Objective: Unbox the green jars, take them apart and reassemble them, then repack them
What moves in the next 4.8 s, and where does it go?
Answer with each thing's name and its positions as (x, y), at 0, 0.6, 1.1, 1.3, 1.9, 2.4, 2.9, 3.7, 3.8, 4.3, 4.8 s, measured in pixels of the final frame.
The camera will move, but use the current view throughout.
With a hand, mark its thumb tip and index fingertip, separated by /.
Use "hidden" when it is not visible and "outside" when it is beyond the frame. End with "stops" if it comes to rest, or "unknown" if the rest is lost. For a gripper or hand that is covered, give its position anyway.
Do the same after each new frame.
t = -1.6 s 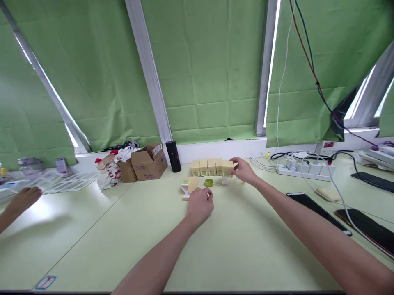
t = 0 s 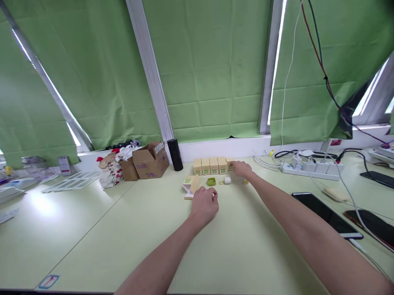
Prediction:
translucent green jar: (211, 181) (211, 181) (211, 181) (211, 181) (212, 182) (218, 184) (223, 193) (225, 191) stops
left hand: (214, 196)/(217, 198) (214, 196)/(217, 199) (211, 193)/(213, 188) (212, 192)/(210, 182) (212, 186)/(210, 176) (216, 191)/(217, 178) (220, 200)/(220, 188) (223, 197)/(222, 187) (223, 196)/(221, 187) (221, 194)/(219, 186) (220, 194)/(218, 185)
right hand: (233, 171)/(230, 167) (236, 167)/(233, 163) (230, 189)/(228, 186) (229, 201)/(226, 196) (230, 202)/(226, 198) (234, 199)/(229, 192) (234, 202)/(229, 196) (234, 197)/(229, 185) (233, 197)/(230, 185) (232, 195)/(227, 186) (231, 195)/(227, 183)

